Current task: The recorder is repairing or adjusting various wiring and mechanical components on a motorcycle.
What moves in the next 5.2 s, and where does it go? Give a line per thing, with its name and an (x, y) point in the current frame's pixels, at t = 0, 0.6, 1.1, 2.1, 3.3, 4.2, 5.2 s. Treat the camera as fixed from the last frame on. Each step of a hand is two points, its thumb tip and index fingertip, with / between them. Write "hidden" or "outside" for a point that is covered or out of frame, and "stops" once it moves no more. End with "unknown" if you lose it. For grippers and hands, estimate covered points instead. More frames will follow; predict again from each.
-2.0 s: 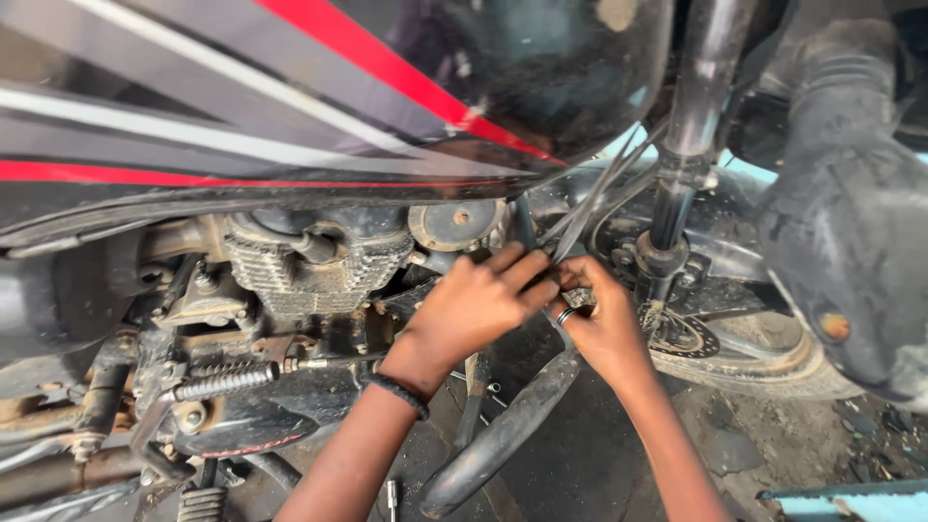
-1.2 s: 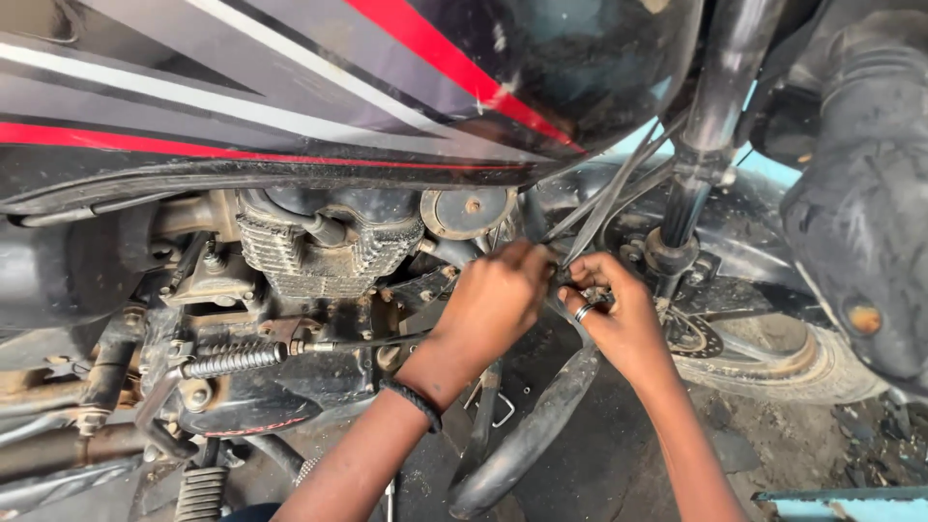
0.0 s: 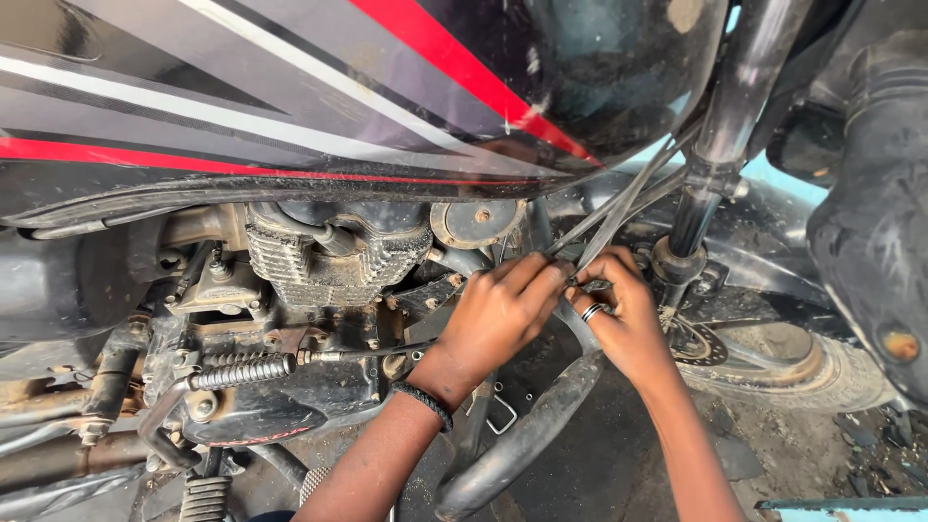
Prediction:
black tubular crash guard: (567, 391) (565, 391) (561, 386) (548, 380) (547, 369) (544, 374) (543, 377)
grey control cable: (606, 228) (601, 228) (596, 226) stops
left hand: (550, 296)/(556, 274) (556, 285)/(548, 283) (567, 283)/(546, 281) (544, 277)/(541, 275) (544, 272)/(544, 264) stops
right hand: (572, 297)/(579, 283) (568, 291)/(575, 286) (565, 285)/(574, 279) (553, 278)/(566, 278) (558, 271)/(565, 266) (558, 274)/(570, 260) (561, 270)/(559, 260)

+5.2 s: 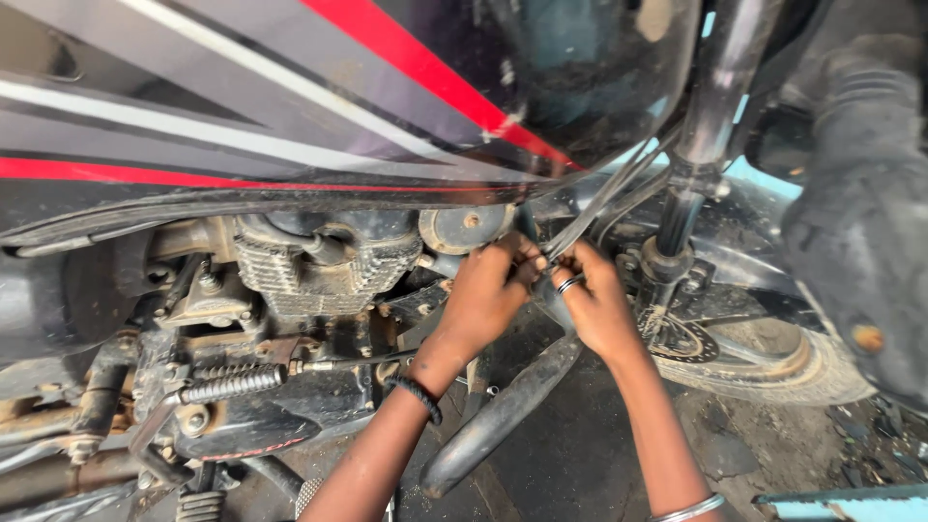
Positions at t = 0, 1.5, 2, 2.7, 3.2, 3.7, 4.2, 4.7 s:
black tubular crash guard: (539, 377) (532, 400) (548, 392) (556, 391) (543, 390) (540, 390) (536, 396) (552, 415)
left hand: (537, 269)/(536, 262) (534, 317)/(545, 285) (521, 295)/(541, 276) (545, 288)/(546, 272) (544, 286)/(538, 277) (541, 269)/(534, 280) (545, 296)/(536, 294) (567, 321)/(540, 307)
right hand: (553, 271)/(551, 262) (550, 309)/(553, 266) (550, 297)/(554, 278) (558, 284)/(557, 280) (552, 295)/(554, 286) (551, 296)/(560, 258) (543, 307)/(566, 256) (544, 344)/(544, 291)

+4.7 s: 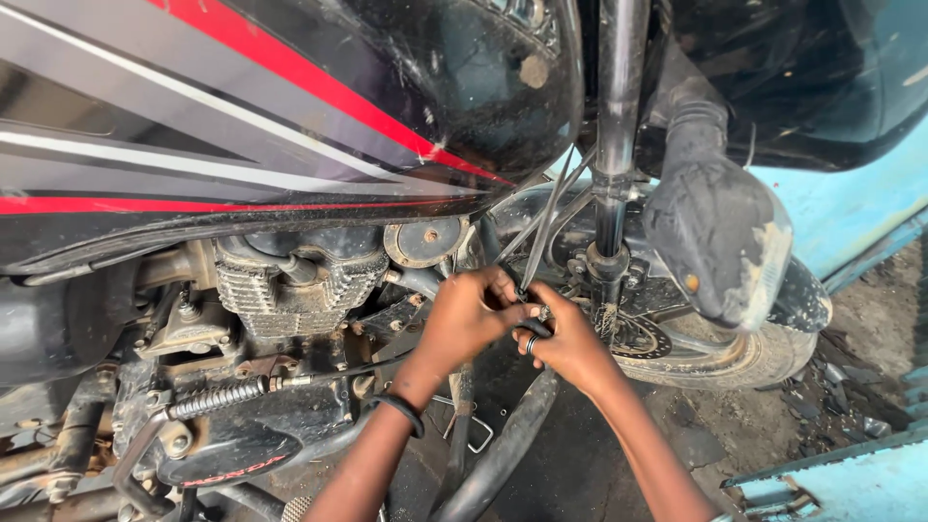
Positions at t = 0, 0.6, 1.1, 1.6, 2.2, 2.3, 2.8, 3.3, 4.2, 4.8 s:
black tubular crash guard: (534, 403) (544, 408) (537, 409) (515, 394) (514, 391) (513, 392) (509, 395) (500, 395) (512, 388) (521, 386)
left hand: (535, 312)/(511, 302) (520, 299)/(502, 303) (497, 293)/(499, 283) (512, 259)/(520, 245) (499, 301)/(509, 271) (497, 302)/(502, 273) (495, 299)/(496, 278) (486, 297)/(492, 274) (501, 306)/(504, 273) (489, 300)/(506, 282)
right hand: (520, 339)/(517, 292) (525, 347)/(529, 291) (521, 341)/(523, 288) (510, 325)/(537, 266) (505, 318)/(518, 280) (506, 316)/(533, 279) (506, 316)/(520, 290) (510, 303)/(519, 297) (533, 302)/(528, 288) (531, 297)/(531, 284)

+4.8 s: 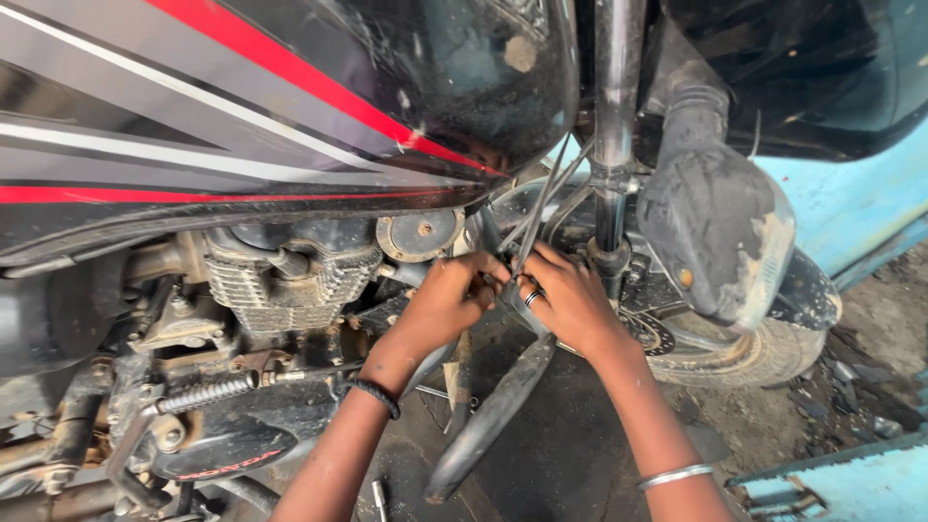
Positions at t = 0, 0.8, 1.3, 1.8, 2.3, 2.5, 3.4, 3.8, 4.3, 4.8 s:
black tubular crash guard: (518, 380) (518, 377) (515, 390) (522, 393) (519, 401) (515, 402) (515, 384) (516, 377) (495, 369) (536, 384)
left hand: (486, 291)/(503, 273) (498, 294)/(499, 279) (502, 304)/(502, 289) (495, 294)/(505, 282) (505, 290)/(513, 299) (501, 278)/(510, 291) (502, 279)/(503, 294) (508, 306)/(500, 279) (484, 276)/(485, 272) (498, 294)/(477, 285)
right hand: (529, 289)/(529, 276) (515, 290)/(517, 281) (521, 286)/(514, 272) (518, 284)/(524, 283) (523, 301)/(527, 293) (510, 314)/(518, 304) (511, 299)/(519, 288) (509, 284)/(506, 295) (512, 306)/(517, 268) (541, 344)/(526, 289)

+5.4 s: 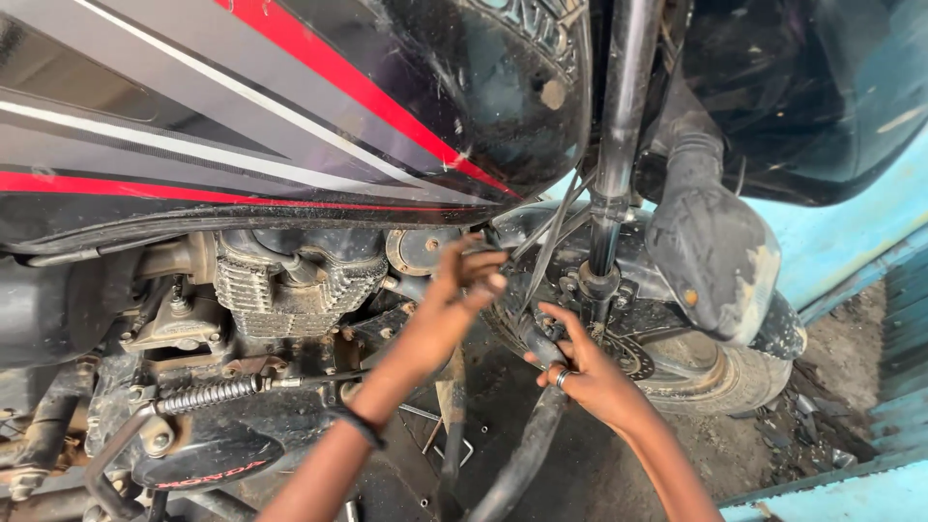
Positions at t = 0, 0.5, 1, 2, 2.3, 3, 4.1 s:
black tubular crash guard: (548, 409) (527, 400) (536, 396) (661, 416) (662, 414) (653, 407) (546, 415)
grey control cable: (542, 264) (524, 274) (502, 271) (540, 262) (544, 250) (541, 245) (552, 294)
left hand: (499, 281)/(484, 238) (518, 310)/(517, 296) (494, 323)/(487, 324) (511, 288)/(511, 283) (526, 262)/(516, 240) (510, 236)/(517, 218) (534, 333)/(502, 306)
right hand: (552, 376)/(541, 309) (530, 379)/(527, 311) (535, 355)/(534, 326) (649, 372)/(626, 337) (649, 377)/(628, 342) (645, 387)/(627, 349) (543, 398)/(540, 362)

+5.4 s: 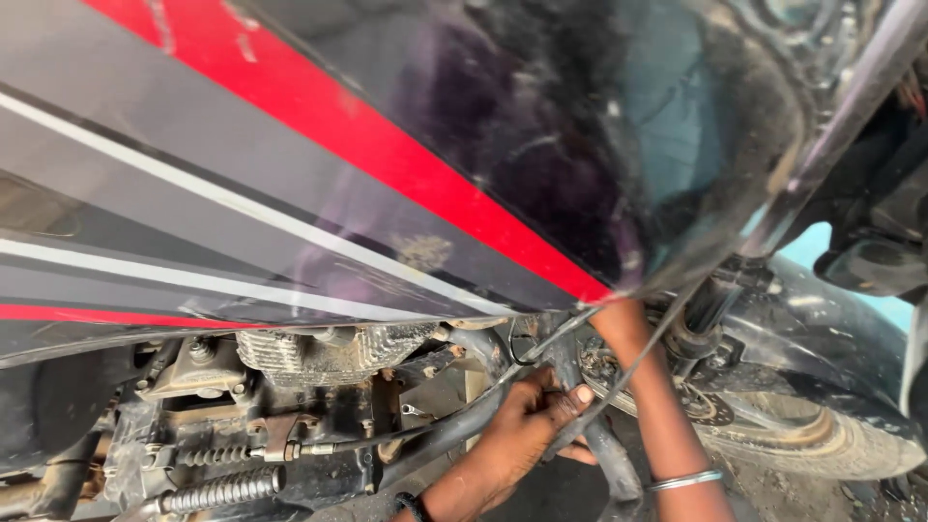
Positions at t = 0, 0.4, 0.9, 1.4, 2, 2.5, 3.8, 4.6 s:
black tubular crash guard: (606, 447) (614, 455) (615, 451) (613, 450) (615, 447) (615, 441) (614, 442) (627, 441)
grey control cable: (626, 377) (640, 373) (637, 361) (643, 361) (641, 368) (649, 363) (636, 375) (644, 371)
left hand: (586, 389)/(591, 394) (592, 402)/(564, 382) (598, 392)/(579, 387) (603, 391)/(601, 383) (600, 389)/(595, 401) stops
right hand: (582, 285)/(591, 266) (574, 297)/(585, 267) (579, 277)/(583, 277) (581, 276)/(585, 270) (589, 271)/(591, 254) (586, 275)/(588, 261) (596, 293)/(604, 270) (601, 284)/(608, 262)

